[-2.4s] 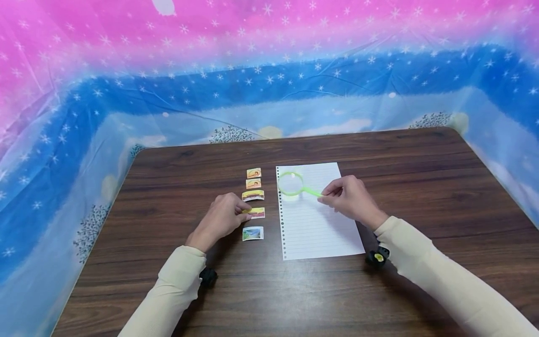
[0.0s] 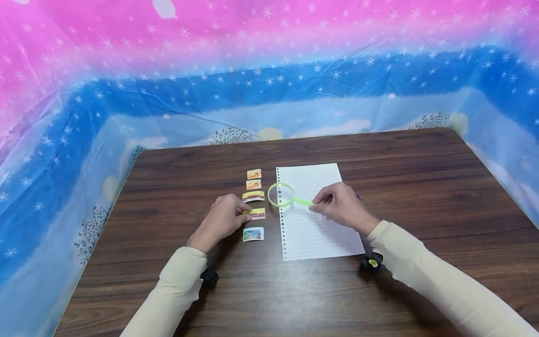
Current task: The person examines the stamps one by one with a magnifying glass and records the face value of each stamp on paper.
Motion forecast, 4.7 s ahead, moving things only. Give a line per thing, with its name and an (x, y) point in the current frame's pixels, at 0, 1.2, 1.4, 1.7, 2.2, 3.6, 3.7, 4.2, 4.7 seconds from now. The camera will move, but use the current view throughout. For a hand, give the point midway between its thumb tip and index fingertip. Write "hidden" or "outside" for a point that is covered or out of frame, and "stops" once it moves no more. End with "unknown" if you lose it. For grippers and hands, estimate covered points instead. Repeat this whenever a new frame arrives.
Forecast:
green magnifying glass: (291, 199) (342, 180) (349, 180) (363, 179) (376, 182) (379, 187) stops
right hand: (305, 206) (350, 192) (357, 191) (369, 191) (381, 195) (383, 202) (383, 201) (383, 200) (381, 197)

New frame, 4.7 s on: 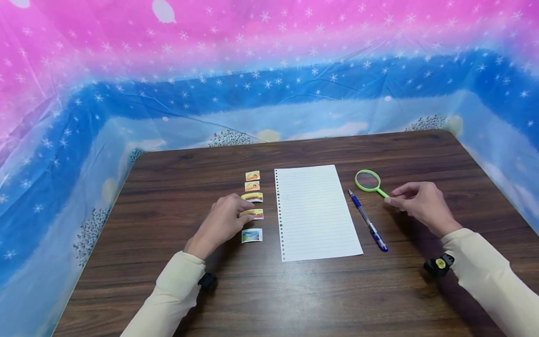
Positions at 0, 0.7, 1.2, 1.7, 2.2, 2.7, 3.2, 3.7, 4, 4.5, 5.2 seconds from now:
blue ballpoint pen: (367, 220) (367, 220) (367, 220) (369, 218) (372, 210) (369, 200) (365, 192) (364, 186) (363, 182) (361, 176) (355, 174)
left hand: (251, 212) (275, 219) (288, 231) (292, 237) stops
right hand: (378, 197) (360, 208) (357, 217) (359, 217) (361, 209) (359, 200) (356, 192) (357, 185) (356, 182) (351, 177) (340, 173)

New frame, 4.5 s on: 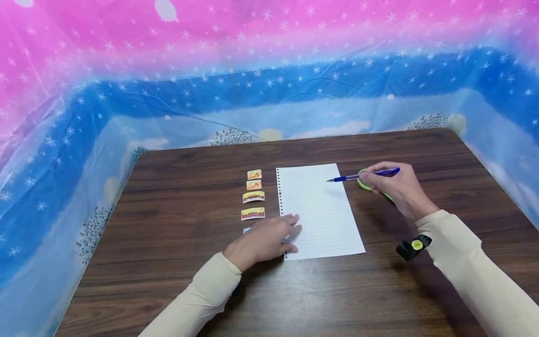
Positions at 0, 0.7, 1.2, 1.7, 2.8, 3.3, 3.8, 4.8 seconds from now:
blue ballpoint pen: (363, 175) (357, 172) (350, 172) (342, 175) (327, 181) stops
right hand: (353, 175) (342, 172) (331, 174) (320, 178) (304, 186) stops

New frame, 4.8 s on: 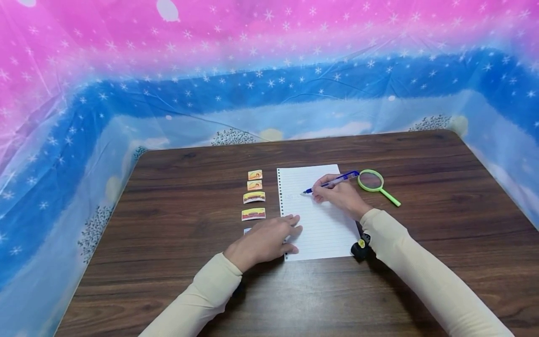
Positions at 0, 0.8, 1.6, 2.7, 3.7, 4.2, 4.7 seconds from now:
blue ballpoint pen: (329, 183) (329, 184) (332, 182) (333, 180) (330, 181) (336, 179) (355, 182)
right hand: (306, 188) (306, 189) (308, 188) (310, 187) (308, 186) (312, 184) (331, 183)

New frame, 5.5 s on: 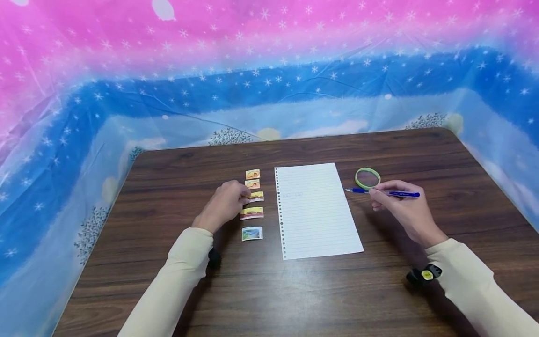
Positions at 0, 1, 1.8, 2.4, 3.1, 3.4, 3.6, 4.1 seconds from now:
green magnifying glass: (376, 186) (376, 186) (376, 186) (376, 186) (376, 186) (376, 186) (376, 186) (365, 179)
blue ballpoint pen: (382, 192) (387, 207) (377, 222) (369, 225) stops
right hand: (362, 190) (375, 205) (365, 222) (362, 221) (381, 200) (380, 200) (379, 199) (368, 191)

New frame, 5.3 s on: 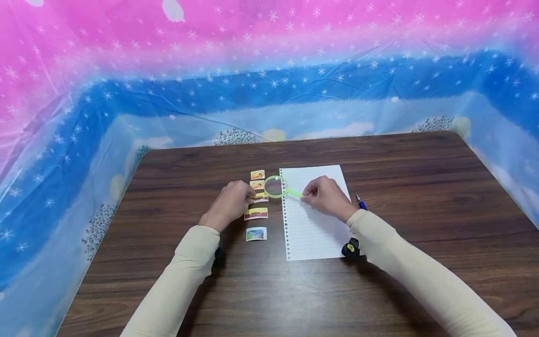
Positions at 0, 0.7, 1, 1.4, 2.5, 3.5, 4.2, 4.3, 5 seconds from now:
green magnifying glass: (286, 192) (279, 197) (284, 193) (301, 185) (366, 183) (384, 193) stops
right hand: (296, 198) (289, 202) (296, 199) (311, 193) (371, 195) (387, 205) (386, 206) (386, 205) (382, 203)

